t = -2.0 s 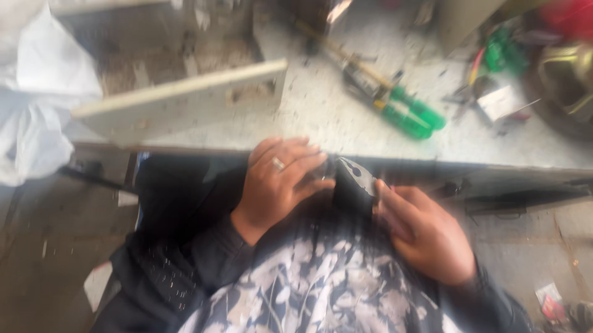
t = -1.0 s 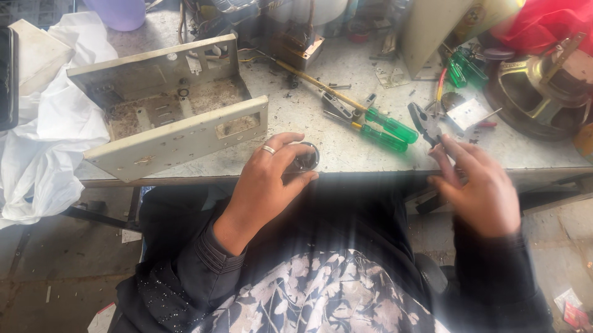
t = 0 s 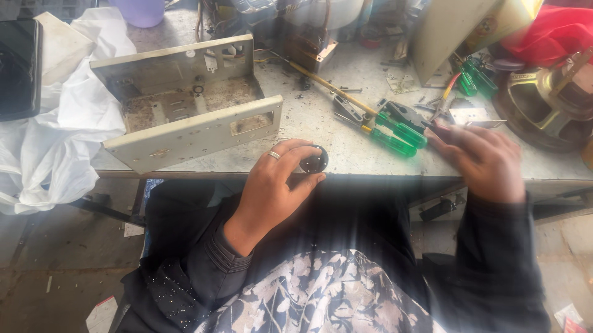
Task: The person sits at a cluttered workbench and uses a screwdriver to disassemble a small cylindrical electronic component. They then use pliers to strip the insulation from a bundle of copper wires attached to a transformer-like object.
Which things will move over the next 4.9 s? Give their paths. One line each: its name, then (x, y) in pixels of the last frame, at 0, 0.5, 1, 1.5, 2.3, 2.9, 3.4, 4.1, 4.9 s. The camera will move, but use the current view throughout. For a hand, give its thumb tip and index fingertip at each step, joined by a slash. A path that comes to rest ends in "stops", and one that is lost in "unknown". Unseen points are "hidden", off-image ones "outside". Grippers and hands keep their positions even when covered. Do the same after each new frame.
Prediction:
red-handled pliers: (428, 131) (450, 147) stops
small black cylindrical component: (313, 160) (314, 161) (302, 150) (308, 148) (310, 158) (308, 156) (304, 152) (294, 150) (295, 151)
left hand: (321, 177)/(316, 152) (318, 176)/(314, 147) (305, 156)/(303, 135) (315, 162)/(310, 139) (317, 175)/(310, 149) (316, 174)/(309, 150) (313, 170)/(306, 145) (303, 163)/(298, 140) (306, 165)/(301, 141)
right hand: (447, 150)/(449, 130) (476, 131)/(480, 115) (406, 64)/(395, 51) (406, 67)/(399, 56) (421, 84)/(414, 76) (433, 80)/(429, 70) (422, 78)/(422, 73) (386, 67)/(383, 63) (305, 64)/(330, 41)

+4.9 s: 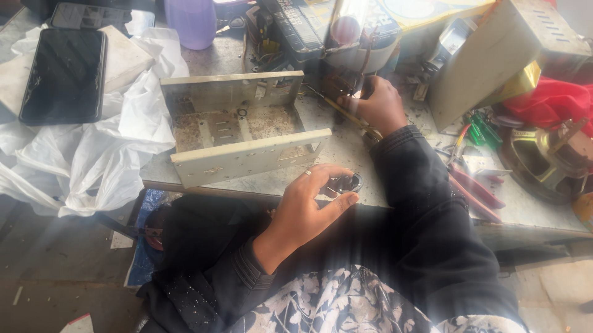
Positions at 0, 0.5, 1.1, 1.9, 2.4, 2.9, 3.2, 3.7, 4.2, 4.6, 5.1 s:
small black cylindrical component: (345, 183) (344, 185) (347, 187) (364, 185) (357, 186) stops
transformer with copper wires: (347, 95) (382, 105) (373, 186) (384, 190) stops
left hand: (355, 197)/(350, 174) (355, 198)/(350, 175) (358, 203)/(352, 177) (363, 198)/(365, 174) (361, 202)/(364, 172) (357, 205)/(363, 174) stops
right hand: (340, 102)/(363, 84) (381, 123)/(396, 99) (378, 215)/(384, 164) (410, 190)/(413, 158) (424, 172)/(426, 155) (449, 163)/(447, 147) (447, 161)/(450, 146) (419, 142)/(421, 136) (415, 143)/(421, 137) (410, 145)/(417, 142) (413, 141)/(417, 139)

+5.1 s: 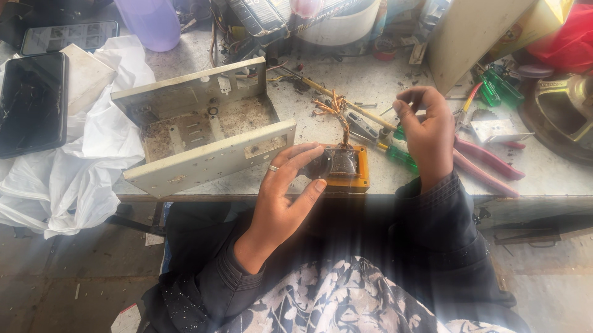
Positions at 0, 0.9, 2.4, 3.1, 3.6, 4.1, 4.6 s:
small black cylindrical component: (316, 165) (317, 163) (331, 161) (331, 157) (329, 156) (325, 156) (324, 159)
thin small stick: (387, 109) (391, 124) (371, 143) (355, 151) (350, 150) (347, 153) (342, 151)
left hand: (322, 183)/(320, 151) (323, 179)/(322, 151) (348, 166)/(336, 146) (341, 166)/(338, 146) (344, 166)/(339, 139) (333, 159)/(337, 147) (332, 158)/(333, 154)
right hand: (396, 103)/(402, 99) (397, 114)/(402, 100) (372, 148)/(385, 126) (357, 156)/(369, 142) (353, 154)/(364, 144) (347, 156)/(359, 146) (344, 157)/(354, 146)

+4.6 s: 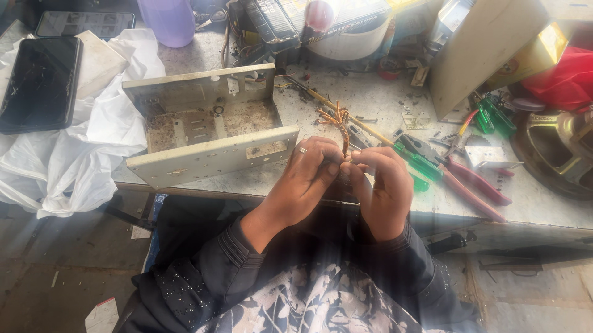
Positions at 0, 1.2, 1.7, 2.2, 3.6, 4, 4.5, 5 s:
red-handled pliers: (445, 166) (445, 166) (445, 166) (445, 166) (460, 165) (498, 151) (440, 182) (390, 185)
right hand: (348, 167)/(359, 156) (349, 168)/(361, 149) (422, 150)/(427, 137) (485, 164)/(489, 153) (467, 187)/(472, 161) (509, 188)/(501, 157) (444, 231)/(446, 171) (402, 235)/(408, 175)

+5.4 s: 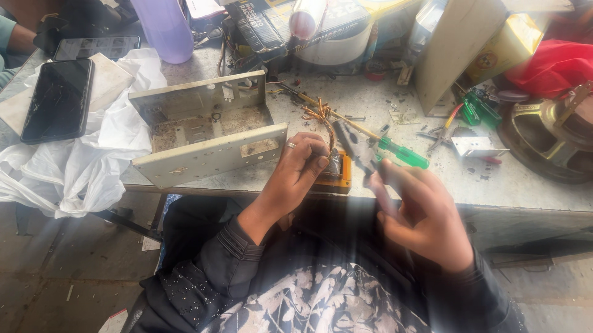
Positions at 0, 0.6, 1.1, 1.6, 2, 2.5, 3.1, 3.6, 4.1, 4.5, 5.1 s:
red-handled pliers: (371, 172) (382, 170) (359, 167) (353, 168) (429, 138) (435, 152) stops
blue and yellow mosquito racket box: (313, 22) (313, 22) (313, 22) (313, 22) (313, 22) (313, 22) (313, 22) (313, 22) (313, 22) (313, 22) outside
red foil roll: (307, 16) (307, 16) (307, 16) (307, 16) (307, 16) (307, 16) (307, 16) (307, 16) (307, 16) (307, 16) outside
right hand: (384, 210)/(385, 164) (388, 213)/(398, 165) (374, 212)/(375, 164) (365, 215)/(364, 161) (430, 169)/(441, 128) (415, 175)/(410, 143) (340, 163)/(338, 153) (330, 87)/(323, 81) (287, 88)/(291, 86) (291, 87)/(295, 81) (290, 48)/(299, 40)

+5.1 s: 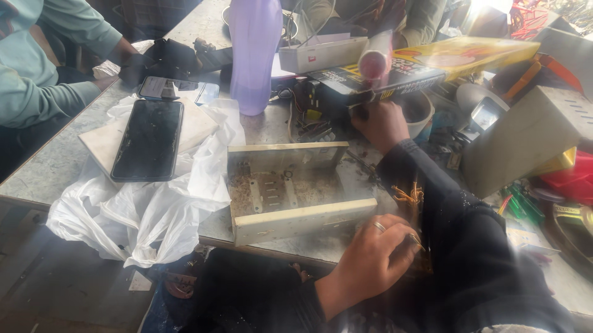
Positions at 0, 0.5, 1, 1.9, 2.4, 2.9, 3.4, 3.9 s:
blue and yellow mosquito racket box: (417, 67) (400, 80) (405, 80) (400, 81) (410, 80) (416, 74) (401, 81) (408, 83)
red foil roll: (376, 57) (347, 51) (354, 55) (351, 49) (355, 57) (358, 60) (332, 51) (340, 53)
dark slim tool: hidden hidden hidden hidden hidden (393, 136) (399, 139) (412, 154)
right hand: (354, 120)/(362, 114) (363, 140)/(361, 141) (362, 140)/(360, 133) (367, 139)/(368, 140) (392, 148)/(388, 147) (397, 145)/(387, 139) (413, 154)/(418, 143) (419, 166)/(424, 148)

